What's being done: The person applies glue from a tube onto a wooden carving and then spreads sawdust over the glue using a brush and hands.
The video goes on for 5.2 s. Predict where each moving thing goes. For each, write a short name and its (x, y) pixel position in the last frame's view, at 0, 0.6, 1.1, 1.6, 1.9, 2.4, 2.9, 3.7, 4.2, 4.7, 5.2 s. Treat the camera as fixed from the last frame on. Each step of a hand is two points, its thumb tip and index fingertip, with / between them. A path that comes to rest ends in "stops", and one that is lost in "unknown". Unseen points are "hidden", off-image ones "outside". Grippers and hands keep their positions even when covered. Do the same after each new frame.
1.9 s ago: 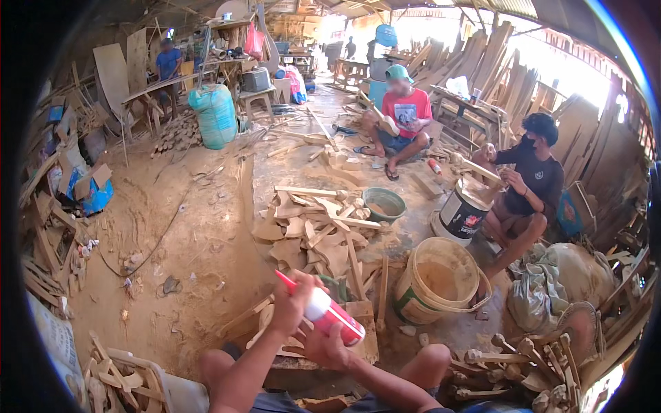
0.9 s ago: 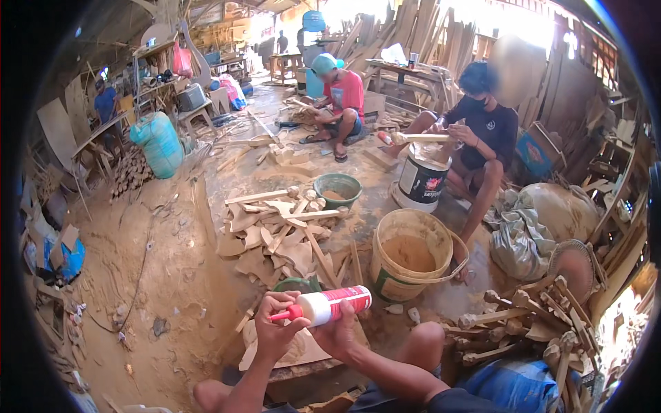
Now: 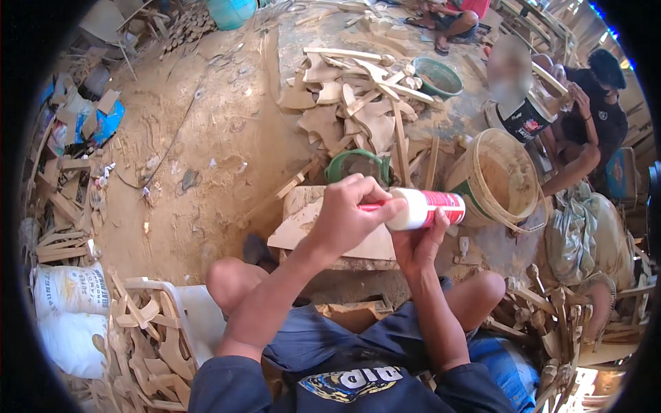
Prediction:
white glue bottle with red label: (427, 209) (429, 200) (418, 203) (411, 203) (411, 204) (409, 202) (408, 202) (410, 202) (411, 202) (412, 201) (415, 198)
red nozzle cap: (374, 208) (353, 182) (329, 167) (334, 169) (336, 169) (337, 172) (339, 173) (343, 174) stops
left hand: (400, 207)/(389, 198) (362, 182)/(344, 195) (335, 165)/(318, 177) (340, 166)/(322, 179) stops
right hand: (443, 207)/(417, 191) (436, 197)/(417, 188) (448, 196)/(419, 185) (444, 196)/(415, 184) (443, 197)/(417, 183) (442, 196)/(416, 182) (437, 192)/(411, 183) (441, 195)/(419, 182) (446, 197)/(424, 181) (446, 194)/(421, 180) (450, 194)/(426, 176)

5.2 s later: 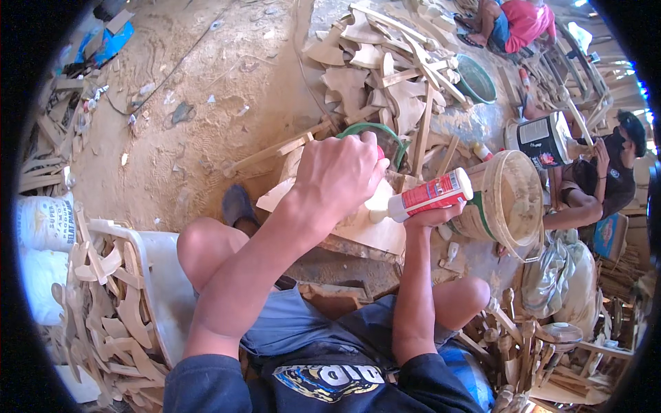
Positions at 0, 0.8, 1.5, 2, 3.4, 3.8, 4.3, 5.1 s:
white glue bottle with red label: (430, 195) (431, 206) (433, 206) (435, 200) (461, 201) (456, 207) (478, 221) (467, 218)
red nozzle cap: (379, 154) (382, 165) (372, 213) (379, 207) (389, 195) (388, 193) (407, 193) (409, 190)
left hand: (384, 163)/(360, 156) (379, 174)/(364, 159) (376, 222)/(370, 207) (382, 216)/(379, 203) (390, 199)/(393, 193) (393, 195)/(393, 190) (402, 195)/(399, 190) (412, 193)/(397, 197)
right hand: (467, 202)/(447, 176) (459, 208)/(442, 188) (457, 213)/(445, 191) (441, 191)/(434, 189) (457, 194)/(455, 184) (455, 197)/(452, 191) (480, 212)/(469, 201) (477, 215)/(457, 195)

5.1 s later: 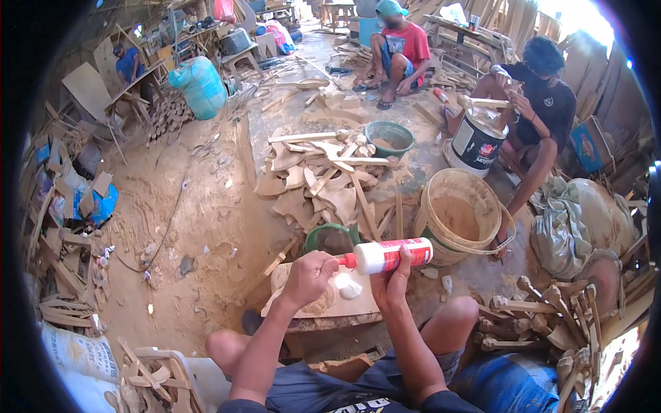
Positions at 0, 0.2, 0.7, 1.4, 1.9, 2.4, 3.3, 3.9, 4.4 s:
white glue bottle with red label: (393, 255) (387, 257) (396, 256) (400, 252) (399, 252) (404, 246) (414, 295) stops
red nozzle cap: (347, 260) (343, 261) (349, 277) (355, 267) (352, 271) (384, 261) (416, 292) (420, 295) (420, 295)
left hand: (338, 262)/(334, 269) (333, 268)/(333, 261) (343, 276)/(344, 289) (333, 257)/(334, 259) (350, 273)/(348, 282) (312, 248)/(335, 249) (297, 235)/(306, 242) (271, 225)/(277, 247) (301, 233)/(307, 254)
right hand: (408, 247)/(389, 242) (401, 247)/(383, 245) (405, 246)/(396, 246) (414, 242)/(402, 241) (410, 244)/(402, 244) (415, 235)/(404, 235) (424, 296)/(417, 288) (480, 215)/(478, 207) (342, 242)/(351, 225)

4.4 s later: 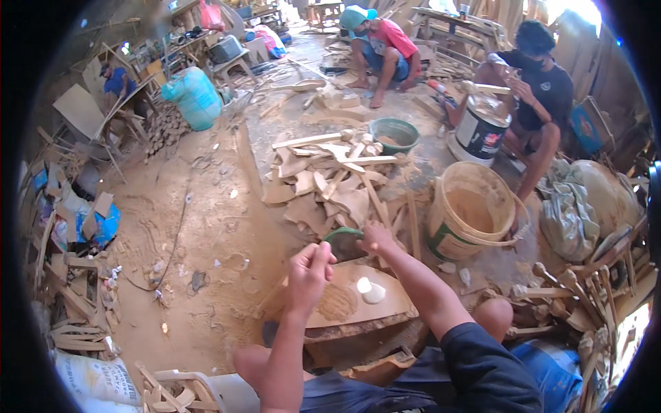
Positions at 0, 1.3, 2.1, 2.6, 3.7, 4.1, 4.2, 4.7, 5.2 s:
green plastic sieve: (346, 244) (373, 259) (358, 257) (430, 190) (459, 203) (461, 207) (466, 211) (449, 201) (466, 204)
left hand: (320, 243)/(328, 264) (347, 261)/(340, 255) (328, 260)/(323, 259) (318, 251)/(311, 248) (332, 267)/(330, 267) (337, 268)/(335, 269) (335, 269)/(333, 270) (340, 270)/(337, 271) (341, 267)/(338, 269)
right hand: (354, 246)/(361, 227) (388, 235)/(393, 209) (381, 249)/(381, 235) (454, 195)/(453, 189) (468, 200)/(468, 188) (473, 208)/(477, 201) (468, 212)/(476, 203) (441, 196)/(450, 186) (474, 193)/(474, 183)

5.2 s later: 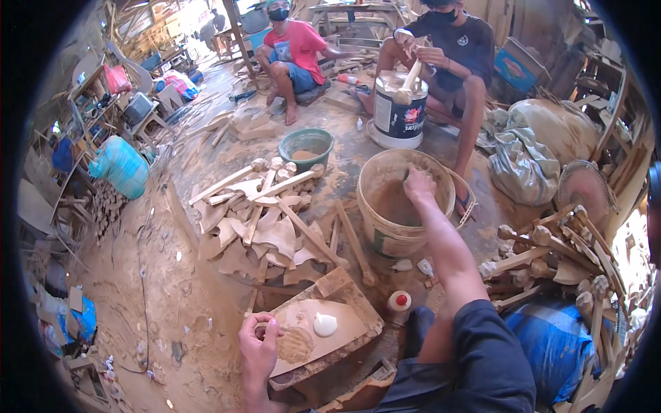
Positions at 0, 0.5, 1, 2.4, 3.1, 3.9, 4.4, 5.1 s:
green plastic sieve: (405, 196) (387, 197) (398, 199) (411, 189) (401, 195) (365, 196) (349, 292) (353, 316)
left hand: (274, 320)/(273, 320) (276, 320)/(276, 320) (277, 321)/(277, 320) (278, 317)/(279, 316) (274, 319)/(275, 318) (257, 312)/(259, 314) (226, 327)/(223, 331) (237, 322)/(235, 324)
right hand: (411, 181)/(409, 170) (375, 190)/(376, 187) (399, 180)/(393, 180) (427, 165)/(425, 155) (420, 174)/(417, 165) (396, 172)/(388, 175) (371, 276)/(364, 270) (377, 296)/(371, 290)

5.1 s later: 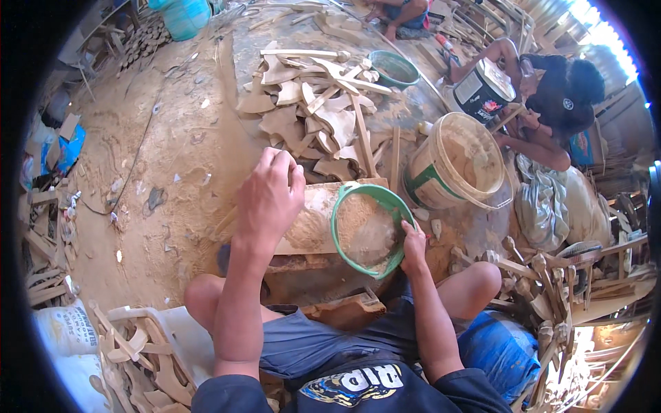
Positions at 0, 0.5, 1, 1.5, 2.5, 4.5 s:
green plastic sieve: (370, 229) (369, 233) (367, 235) (363, 238) (357, 243) (357, 238)
left hand: (297, 169)/(289, 171) (305, 169)/(297, 171) (309, 168)/(299, 172) (308, 169)/(299, 170) (312, 173)/(303, 176) (316, 174)/(307, 177)
right hand: (403, 222)/(398, 215) (401, 221)/(397, 215) (401, 219)/(394, 214) (395, 219)/(390, 213) (389, 227)/(385, 220) (389, 225)/(384, 219)

